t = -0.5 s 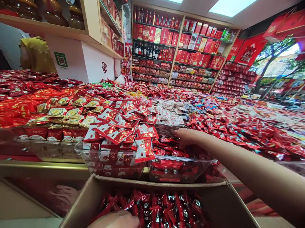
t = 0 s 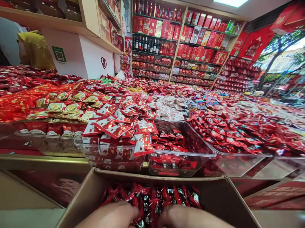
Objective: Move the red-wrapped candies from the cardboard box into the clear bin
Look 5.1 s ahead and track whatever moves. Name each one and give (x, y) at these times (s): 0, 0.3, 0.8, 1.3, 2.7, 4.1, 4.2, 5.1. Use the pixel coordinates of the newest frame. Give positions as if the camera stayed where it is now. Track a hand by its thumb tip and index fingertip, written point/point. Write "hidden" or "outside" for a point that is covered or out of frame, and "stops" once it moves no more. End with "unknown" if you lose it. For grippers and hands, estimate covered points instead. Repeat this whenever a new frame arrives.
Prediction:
red and black wrapped candy: hidden (138, 218) (162, 209) (159, 207) (155, 141) hidden hidden hidden
red and black wrapped candy: hidden hidden hidden hidden hidden (168, 212) (166, 207) (165, 204)
left hand: outside/(134, 224) (136, 226)/(136, 221) (166, 227)/(172, 205) (159, 213)/(161, 210) (152, 222)/(158, 216) outside/(171, 218) (170, 221)/(170, 219) (165, 202)/(163, 187)

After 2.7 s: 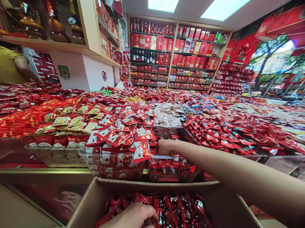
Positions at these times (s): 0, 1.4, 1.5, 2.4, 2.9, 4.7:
red and black wrapped candy: hidden (170, 219) (168, 214) (166, 210) (189, 154) hidden
left hand: outside/(160, 224) outside/(173, 225) (171, 227)/(172, 226) (166, 208)/(164, 193) (170, 215)/(175, 215) unknown
right hand: (158, 160)/(159, 158) outside/(170, 226) unknown

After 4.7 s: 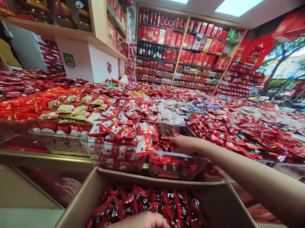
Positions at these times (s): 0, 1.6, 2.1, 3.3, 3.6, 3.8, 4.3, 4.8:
red and black wrapped candy: hidden (153, 220) (162, 198) (170, 197) (170, 212) (172, 225) (178, 143) hidden
right hand: (176, 151)/(171, 149) outside (171, 203)/(174, 209) (177, 199)/(177, 189) (178, 204)/(174, 189) outside/(179, 221) (177, 141)/(182, 140) (164, 152)/(169, 152)

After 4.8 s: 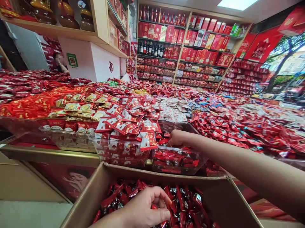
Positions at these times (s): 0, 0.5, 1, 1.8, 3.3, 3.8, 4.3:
red and black wrapped candy: (155, 208) (155, 209) (155, 209) (164, 196) (165, 193) (160, 138) hidden
left hand: (171, 217)/(172, 207) (169, 219)/(172, 209) (168, 217)/(171, 208) (159, 180)/(161, 173) (156, 177)/(169, 187) (162, 184)/(168, 200) (168, 200)/(169, 208)
right hand: (167, 148)/(172, 147) (168, 144)/(166, 141) (171, 147)/(169, 148) (167, 207)/(164, 206) (186, 212)/(180, 203) (166, 141)/(166, 140) (164, 147)/(162, 150)

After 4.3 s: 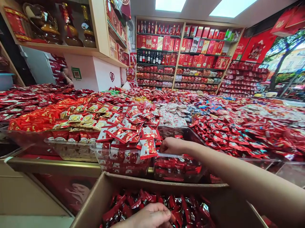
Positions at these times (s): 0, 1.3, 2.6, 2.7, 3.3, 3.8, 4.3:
red and black wrapped candy: hidden hidden (186, 211) (191, 161) (168, 149) hidden hidden
red and black wrapped candy: hidden hidden (167, 224) (168, 221) (167, 223) (165, 225) (167, 205)
left hand: (171, 211)/(173, 220) outside (171, 227)/outside (170, 227)/(175, 227) outside outside (170, 200)/(172, 198)

